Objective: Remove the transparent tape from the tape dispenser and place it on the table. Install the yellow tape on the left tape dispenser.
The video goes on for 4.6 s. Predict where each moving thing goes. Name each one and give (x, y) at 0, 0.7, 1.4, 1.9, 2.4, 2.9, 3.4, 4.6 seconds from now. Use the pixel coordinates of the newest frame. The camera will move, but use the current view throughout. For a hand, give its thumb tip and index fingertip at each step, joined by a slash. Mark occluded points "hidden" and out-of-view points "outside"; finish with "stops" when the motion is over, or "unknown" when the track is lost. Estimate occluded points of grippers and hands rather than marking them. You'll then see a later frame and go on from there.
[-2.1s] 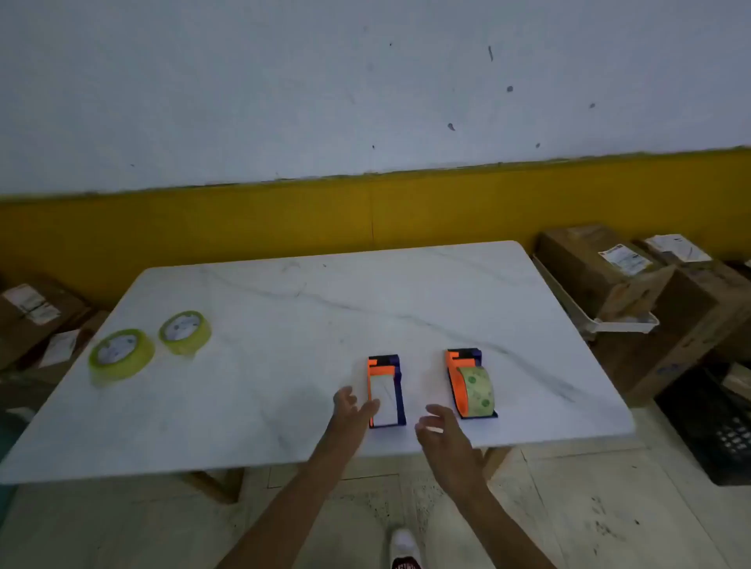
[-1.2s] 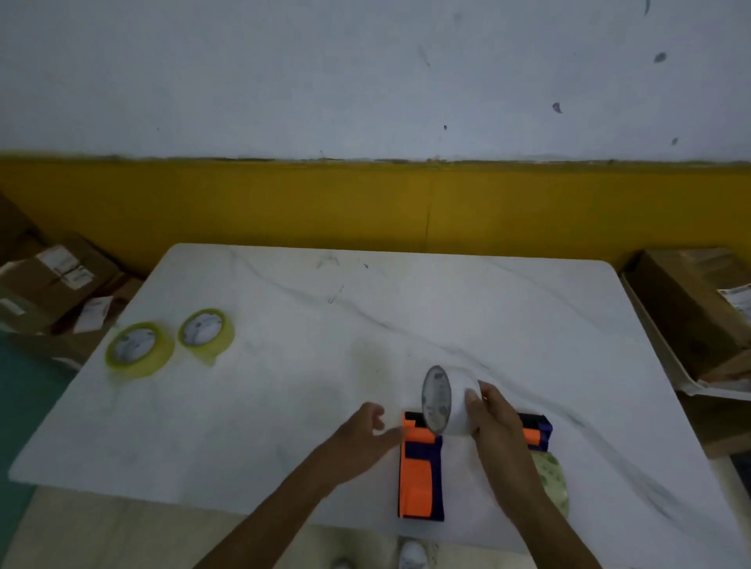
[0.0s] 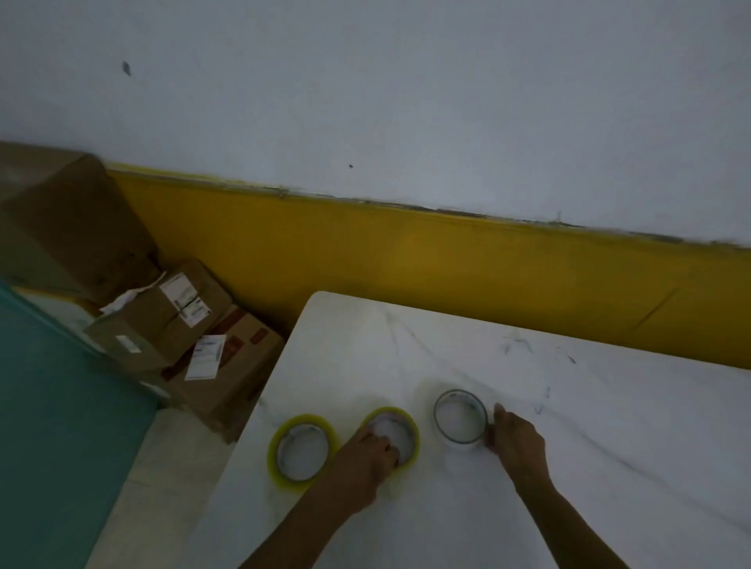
yellow tape roll: (390, 438) outside outside outside outside outside outside outside
left hand: (367, 476)/(386, 461) outside outside outside outside outside outside outside
right hand: (499, 409)/(489, 432) outside outside outside outside outside outside outside

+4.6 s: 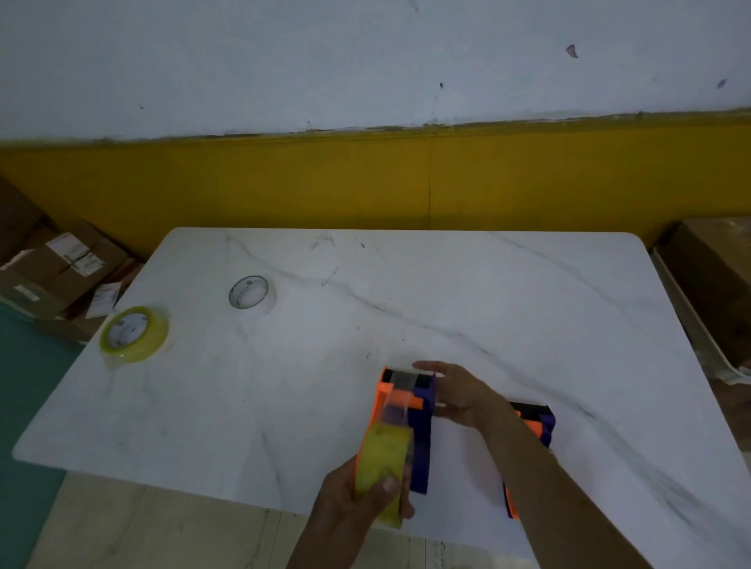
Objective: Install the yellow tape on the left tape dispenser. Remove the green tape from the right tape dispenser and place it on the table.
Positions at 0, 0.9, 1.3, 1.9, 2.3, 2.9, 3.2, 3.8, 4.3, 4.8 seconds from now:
yellow tape roll: (385, 469) (401, 444) (399, 441) (387, 464) (380, 448) (383, 430) (380, 424) stops
green patterned tape roll: (540, 479) (540, 479) (540, 479) (540, 479) (540, 479) (540, 479) (540, 479) (545, 486) (634, 439) (485, 389)
orange and blue tape dispenser: (401, 431) (407, 427) (406, 424) (406, 436) (395, 419) (390, 415) (390, 407) stops
orange and blue tape dispenser: (530, 446) (530, 446) (530, 446) (530, 446) (530, 446) (530, 446) (530, 446) (526, 458) (515, 457) (519, 453)
left hand: (400, 480)/(409, 470) (415, 429)/(421, 449) (406, 419)/(392, 441) (398, 477)/(403, 461) (386, 453)/(397, 440) (388, 415)/(388, 424) (374, 393)/(367, 387) (533, 458)/(546, 473) (542, 470)/(542, 478) (521, 431)/(485, 387)
right hand: (420, 384)/(411, 371) (413, 500)/(396, 517) (437, 512)/(423, 527) (480, 366)/(468, 334) (431, 386)/(398, 391) (416, 450)/(406, 453) (547, 433)/(521, 427) (553, 498)/(564, 478) (647, 441)/(652, 421) (517, 388)/(507, 375)

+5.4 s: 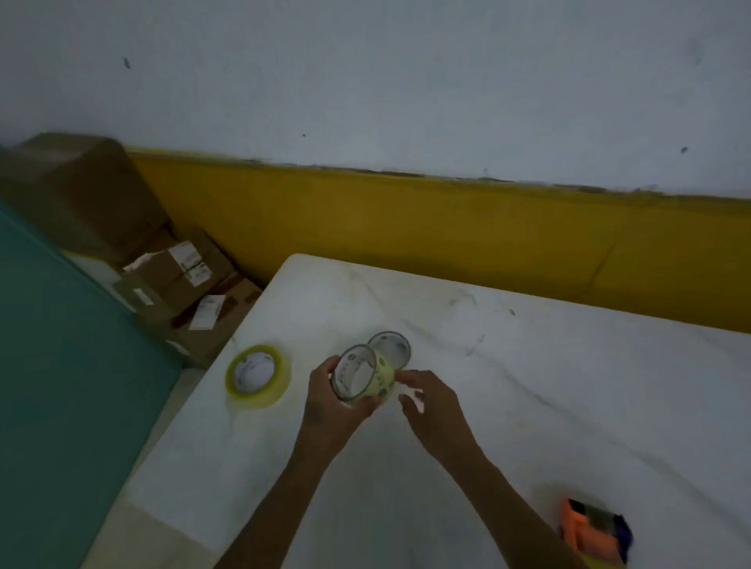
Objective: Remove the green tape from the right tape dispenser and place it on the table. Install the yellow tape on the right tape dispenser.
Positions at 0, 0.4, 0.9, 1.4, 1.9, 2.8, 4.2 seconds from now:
yellow tape roll: (257, 375) (257, 375) (254, 367) (398, 442) outside outside outside
green patterned tape roll: (363, 374) (340, 326) stops
left hand: (378, 404)/(349, 366) (350, 349)/(327, 309) (271, 401)/(255, 383) (388, 432)/(407, 447) outside outside outside
right hand: (403, 396)/(396, 379) (392, 386)/(390, 378) (405, 367)/(399, 360) (435, 493)/(434, 420) outside outside outside

